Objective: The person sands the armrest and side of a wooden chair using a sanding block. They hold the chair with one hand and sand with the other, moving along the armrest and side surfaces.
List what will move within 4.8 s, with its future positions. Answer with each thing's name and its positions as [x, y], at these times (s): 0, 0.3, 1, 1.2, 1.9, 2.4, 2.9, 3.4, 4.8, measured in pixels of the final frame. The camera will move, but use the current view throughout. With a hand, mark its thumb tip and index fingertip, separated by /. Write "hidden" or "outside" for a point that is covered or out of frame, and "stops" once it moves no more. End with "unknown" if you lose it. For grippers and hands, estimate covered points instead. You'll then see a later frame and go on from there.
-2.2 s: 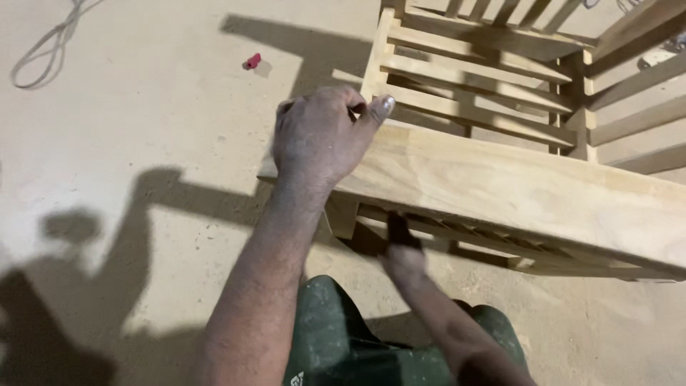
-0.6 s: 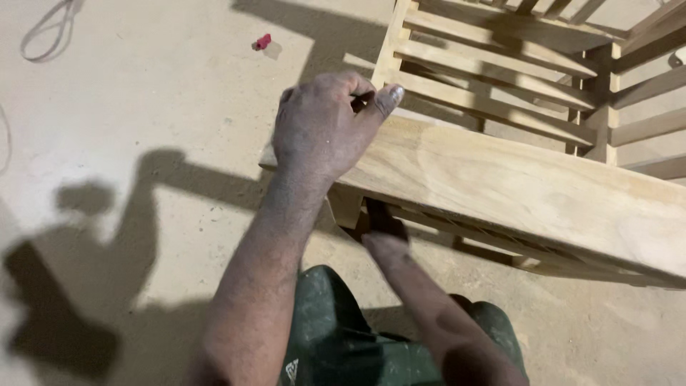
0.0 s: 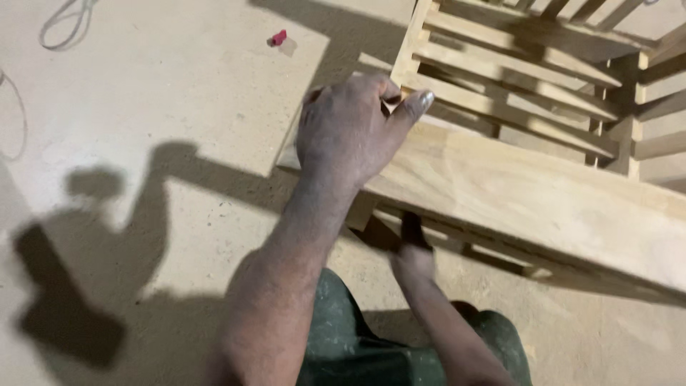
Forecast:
small dark sanding block: [411, 222] [424, 224] [429, 223] [395, 211] [406, 209] [407, 204] [432, 214] [413, 214] [428, 217]
left hand: [427, 101]/[390, 108] [435, 98]/[393, 100] [443, 105]/[404, 105] [445, 104]/[406, 105] [450, 103]/[412, 109] [451, 100]/[412, 107] [448, 98]/[412, 108] [442, 102]/[407, 115] [440, 98]/[401, 109]
right hand: [393, 227]/[402, 202] [413, 234]/[408, 210] [411, 225]/[409, 200] [401, 230]/[403, 205] [417, 233]/[414, 202] [407, 227]/[410, 201] [413, 232]/[417, 204] [412, 237]/[410, 202] [431, 222]/[431, 197]

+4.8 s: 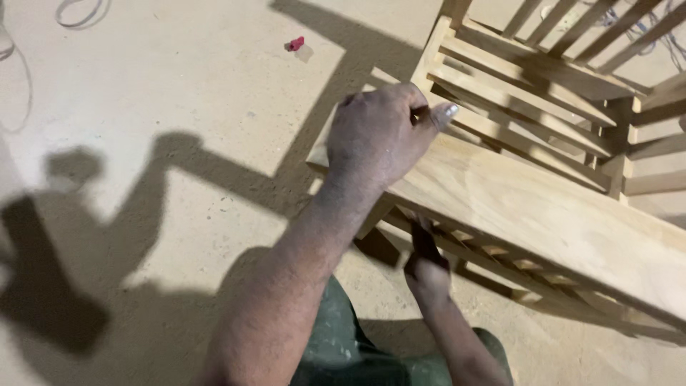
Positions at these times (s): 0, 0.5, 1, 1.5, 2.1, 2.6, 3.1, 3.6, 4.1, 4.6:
small dark sanding block: [420, 228] [380, 270] [422, 219] [427, 272] [453, 325] [436, 247] [435, 241] [432, 245] [419, 244] [423, 245]
left hand: [453, 114]/[414, 121] [453, 109]/[417, 120] [455, 110]/[420, 112] [446, 107]/[410, 115] [463, 345]/[458, 312] [436, 257]/[431, 243] [439, 252]/[443, 236] [429, 262]/[438, 240] [423, 257]/[414, 250] [433, 242]/[421, 245]
right hand: [423, 234]/[425, 210] [383, 277]/[379, 247] [416, 232]/[414, 205] [426, 294]/[429, 258] [447, 331]/[446, 318] outside outside outside outside outside

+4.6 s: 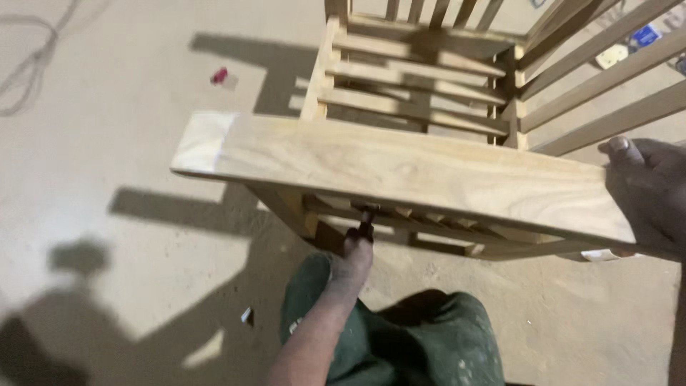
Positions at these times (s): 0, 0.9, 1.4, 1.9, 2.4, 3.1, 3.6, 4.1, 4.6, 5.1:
small dark sanding block: [367, 219] [364, 222] [367, 216] [367, 251] [365, 223] [367, 227] [367, 219] [368, 224] [368, 225] [394, 269]
left hand: [372, 213]/[367, 220] [367, 220]/[366, 215] [370, 221]/[367, 221] [365, 254]/[369, 237] [367, 242]/[365, 219] [368, 222]/[367, 228] [367, 226]/[364, 218] [371, 240]/[368, 220] [372, 232]/[369, 221] [382, 265]/[377, 240]
right hand: [619, 147]/[605, 158] [622, 152]/[609, 161] [622, 141]/[610, 156] [617, 145]/[606, 159] [621, 142]/[609, 158] [621, 151]/[611, 164] [624, 153]/[613, 167] [618, 150]/[619, 169] [614, 155]/[617, 164] [606, 154]/[611, 168]

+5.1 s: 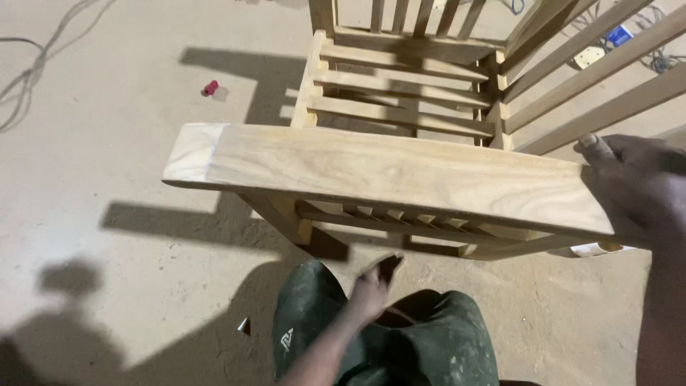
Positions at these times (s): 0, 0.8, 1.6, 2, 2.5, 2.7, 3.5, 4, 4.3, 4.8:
small dark sanding block: [390, 265] [388, 225] [386, 231] [389, 223] [383, 231] [386, 231] [389, 232] [387, 232] [384, 231] [383, 236]
left hand: [379, 262]/[373, 238] [394, 228]/[394, 219] [384, 242]/[384, 230] [388, 228]/[387, 235] [384, 233]/[384, 230] [374, 238]/[374, 227] [384, 229]/[391, 222] [385, 238]/[388, 238] [385, 230]/[383, 230] [383, 247]/[380, 233]
right hand: [577, 146]/[585, 160] [580, 153]/[589, 158] [587, 157]/[591, 161] [580, 153]/[578, 162] [586, 152]/[588, 163] [583, 171]/[588, 151] [581, 198]/[588, 183] [583, 170]/[586, 153] [586, 165]/[593, 162] [586, 169]/[591, 156]

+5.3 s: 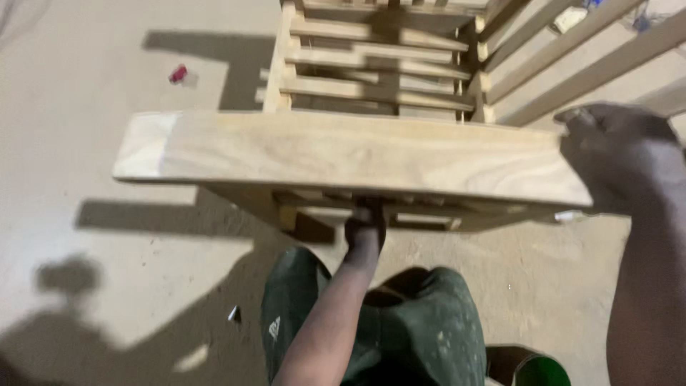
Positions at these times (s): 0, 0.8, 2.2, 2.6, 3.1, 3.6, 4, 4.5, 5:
small dark sanding block: [370, 205] [371, 212] [394, 199] [385, 199] [417, 189] [379, 201] [387, 195] [368, 182] [374, 185]
left hand: [369, 218]/[366, 220] [356, 195]/[357, 190] [399, 202]/[400, 188] [399, 202]/[397, 188] [400, 206]/[398, 201] [395, 196]/[392, 186] [391, 206]/[390, 201] [373, 190]/[367, 169] [376, 196]/[375, 194]
right hand: [567, 134]/[570, 120] [564, 136]/[567, 115] [562, 123]/[565, 124] [579, 114]/[565, 118] [586, 115]/[571, 120] [582, 112]/[569, 116] [582, 112]/[573, 118] [582, 122]/[574, 114] [591, 106]/[578, 113]

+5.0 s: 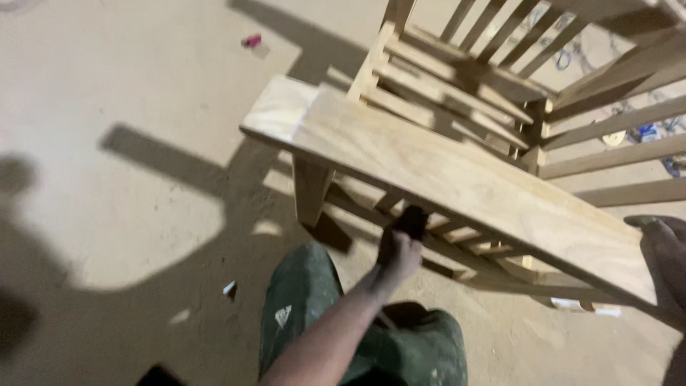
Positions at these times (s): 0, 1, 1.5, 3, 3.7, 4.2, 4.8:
small dark sanding block: [414, 219] [422, 219] [399, 214] [370, 207] [367, 213] [372, 224] [373, 251]
left hand: [413, 230]/[411, 228] [421, 229]/[423, 218] [413, 219]/[419, 201] [374, 215]/[387, 186] [376, 213]/[384, 193] [366, 245]/[364, 238] [392, 254]/[385, 221]
right hand: [647, 224]/[627, 224] [650, 223]/[626, 222] [647, 218]/[626, 223] [652, 219]/[624, 225] [645, 217]/[625, 218] [669, 233]/[676, 220] [394, 279]/[386, 254]

